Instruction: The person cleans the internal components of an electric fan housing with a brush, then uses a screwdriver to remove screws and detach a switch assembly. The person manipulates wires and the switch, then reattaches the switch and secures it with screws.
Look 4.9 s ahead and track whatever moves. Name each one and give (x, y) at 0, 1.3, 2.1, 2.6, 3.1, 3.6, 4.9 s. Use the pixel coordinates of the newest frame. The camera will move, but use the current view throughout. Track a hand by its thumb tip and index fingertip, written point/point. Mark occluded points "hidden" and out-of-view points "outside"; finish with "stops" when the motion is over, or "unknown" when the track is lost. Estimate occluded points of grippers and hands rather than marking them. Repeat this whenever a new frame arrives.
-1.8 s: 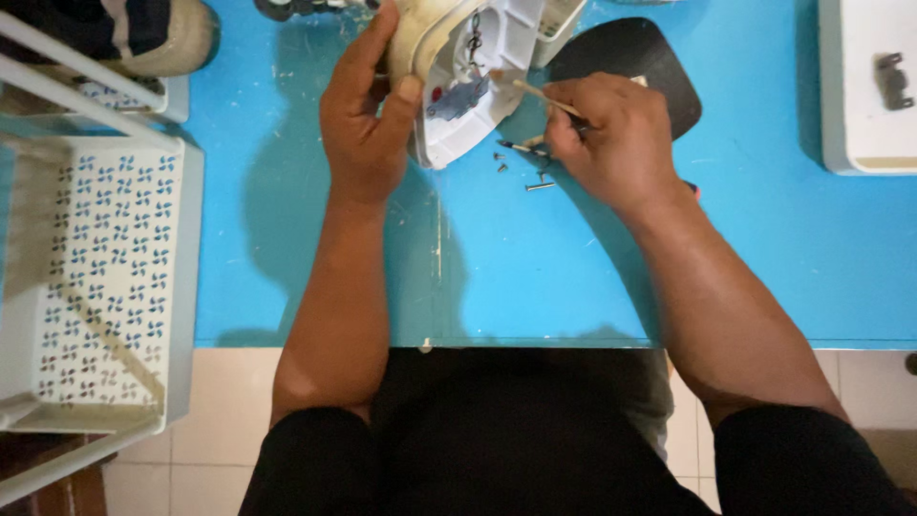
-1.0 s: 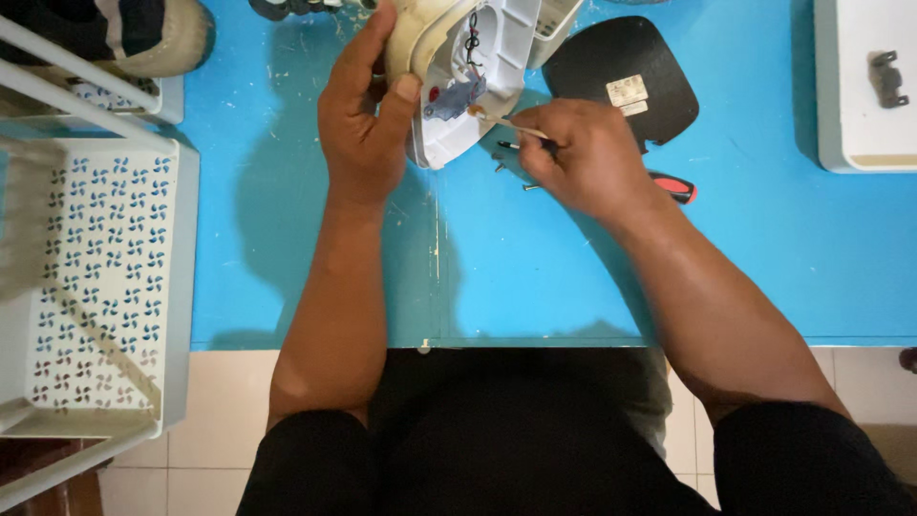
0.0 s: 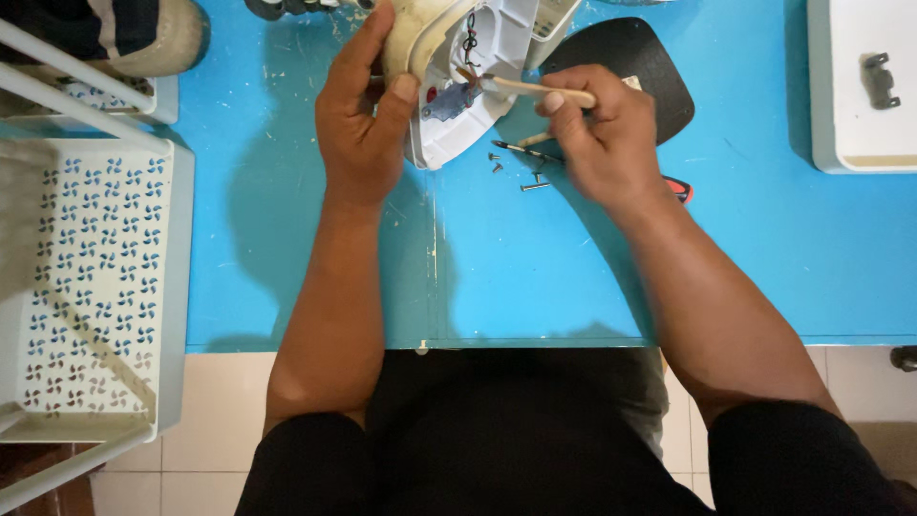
wooden-handled paintbrush: (530, 89) (534, 78) (530, 92) (529, 95) (533, 73) (541, 54) (531, 61)
left hand: (410, 82)/(384, 16) (410, 81)/(386, 24) (412, 82)/(386, 24) (410, 80)/(383, 22) (413, 79)/(385, 18) (415, 83)/(387, 11) (379, 72)/(372, 31)
right hand: (550, 94)/(552, 85) (558, 84)/(552, 78) (543, 104)/(544, 87) (545, 110)/(545, 99) (551, 100)/(549, 80) (558, 93)/(557, 61) (571, 85)/(575, 78)

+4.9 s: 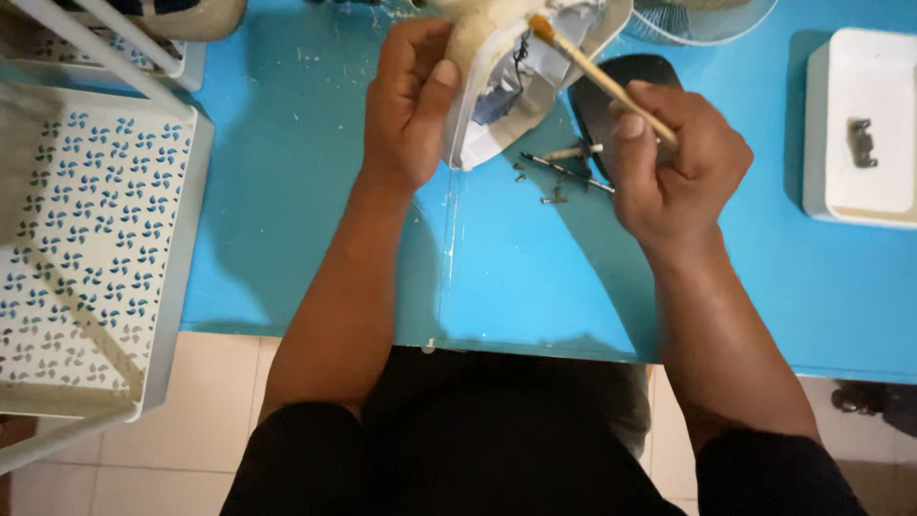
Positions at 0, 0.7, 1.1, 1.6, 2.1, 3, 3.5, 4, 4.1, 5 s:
white plastic fan base housing: (516, 72) (513, 71) (516, 75) (522, 72) (525, 73) (516, 85) (519, 82) (515, 93) stops
wooden-handled paintbrush: (602, 80) (612, 45) (570, 83) (564, 68) (579, 74) (505, 163) (564, 169) (553, 124) (548, 125) (546, 139)
left hand: (448, 67)/(446, 27) (472, 71)/(477, 22) (470, 63)/(477, 19) (468, 65)/(480, 36) (466, 66)/(477, 35) (454, 67)/(470, 47) (475, 97)/(469, 47) (470, 100)/(466, 54) stops
right hand: (638, 108)/(639, 102) (635, 63)/(640, 50) (596, 90)/(608, 73) (590, 78)/(600, 71) (585, 105)/(597, 80) (512, 187)/(523, 171) (588, 161)/(589, 166) (565, 130)/(566, 120) (555, 133)/(560, 123) (543, 151)/(551, 140)

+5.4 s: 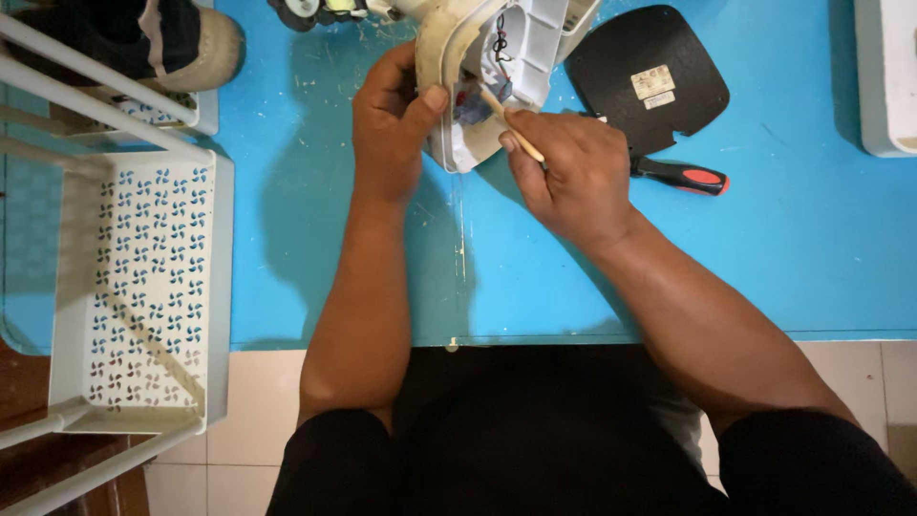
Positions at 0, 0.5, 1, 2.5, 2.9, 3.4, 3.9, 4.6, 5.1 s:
white plastic fan base housing: (487, 75) (485, 77) (482, 81) (476, 78) (477, 82) (473, 84) (473, 84) (448, 86) (442, 84)
wooden-handled paintbrush: (504, 118) (544, 94) (536, 97) (585, 64) (602, 98) (617, 77) (578, 108) (603, 121) (603, 121)
left hand: (436, 96)/(431, 47) (438, 93)/(399, 29) (431, 98)/(398, 37) (444, 101)/(389, 22) (442, 103)/(395, 31) (440, 109)/(397, 33) (442, 111)/(400, 31) (430, 153)/(393, 90) (431, 147)/(393, 85)
right hand: (507, 139)/(511, 118) (553, 112)/(562, 95) (530, 115)/(532, 87) (592, 51)/(603, 54) (612, 83)/(628, 79) (624, 69)/(642, 59) (583, 119)/(604, 101) (506, 144)/(499, 121) (495, 140)/(493, 110)

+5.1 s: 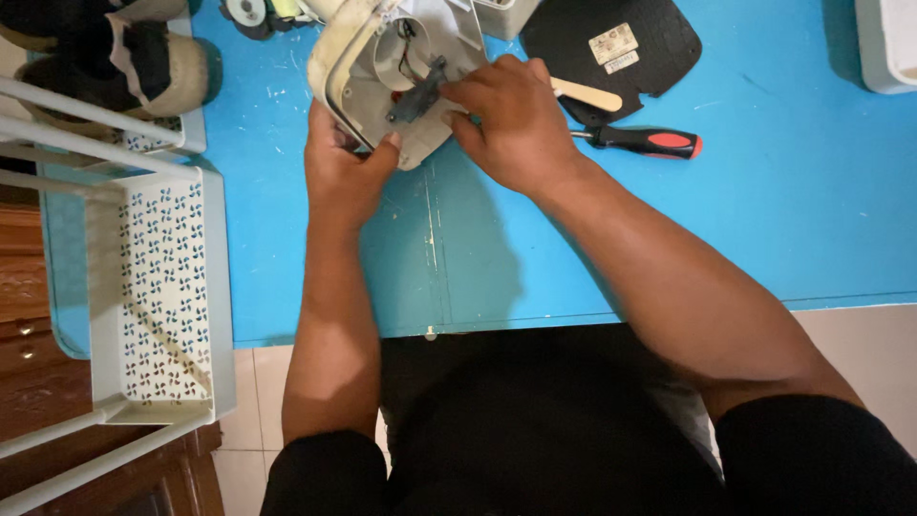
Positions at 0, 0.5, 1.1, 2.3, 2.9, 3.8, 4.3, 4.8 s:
white plastic fan base housing: (398, 72) (401, 77) (403, 76) (417, 73) (431, 70) stops
black and red screwdriver: (616, 138) (616, 138) (616, 138) (616, 138) (611, 137) (614, 136) (611, 103) (592, 119)
left hand: (396, 136)/(351, 79) (405, 139)/(365, 85) (407, 140)/(374, 87) (413, 146)/(390, 86) (427, 143)/(415, 98) (432, 152)/(414, 93) stops
right hand: (455, 122)/(445, 92) (436, 108)/(450, 112) (431, 102)/(445, 88) (557, 57)/(563, 35) (639, 158)/(646, 118) (647, 151)/(648, 131) (649, 120)/(641, 123) (626, 134)/(627, 145)

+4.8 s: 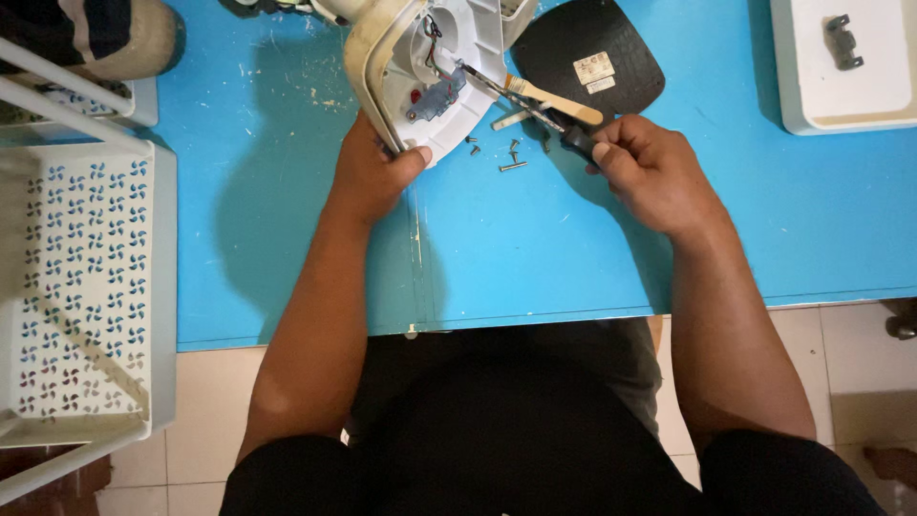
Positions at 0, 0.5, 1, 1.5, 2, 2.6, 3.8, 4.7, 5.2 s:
left hand: (426, 152)/(408, 94) (430, 152)/(413, 94) (426, 156)/(414, 98) (427, 153)/(416, 94) (435, 146)/(421, 85) (429, 155)/(414, 96) (431, 154)/(416, 93) (415, 145)/(398, 90) (410, 143)/(393, 86)
right hand: (600, 150)/(599, 160) (602, 148)/(600, 155) (594, 142)/(599, 131) (588, 146)/(604, 129) (588, 150)/(605, 145) (592, 148)/(602, 136) (590, 153)/(608, 131) (578, 156)/(582, 145) (567, 164)/(580, 140)

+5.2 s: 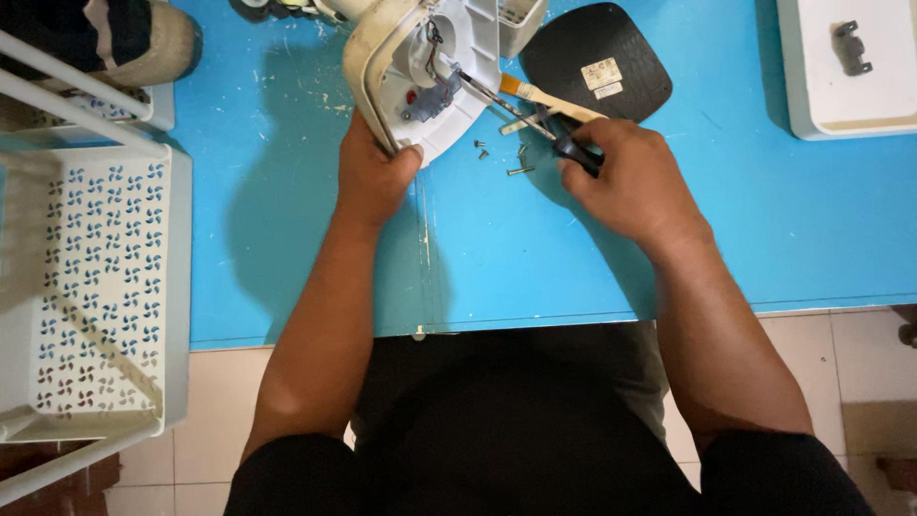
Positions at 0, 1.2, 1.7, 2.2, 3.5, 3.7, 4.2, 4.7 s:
black and red screwdriver: (560, 143) (567, 127) (570, 129) (571, 133) (577, 126) (578, 128) (623, 118) (634, 119)
left hand: (413, 148)/(397, 92) (424, 149)/(410, 100) stops
right hand: (568, 169)/(581, 146) (582, 149)/(597, 137) (583, 152)/(599, 139) (582, 157)/(590, 136) (589, 148)/(605, 121) (588, 146)/(604, 112) (620, 140)/(635, 108) (642, 139)/(648, 106)

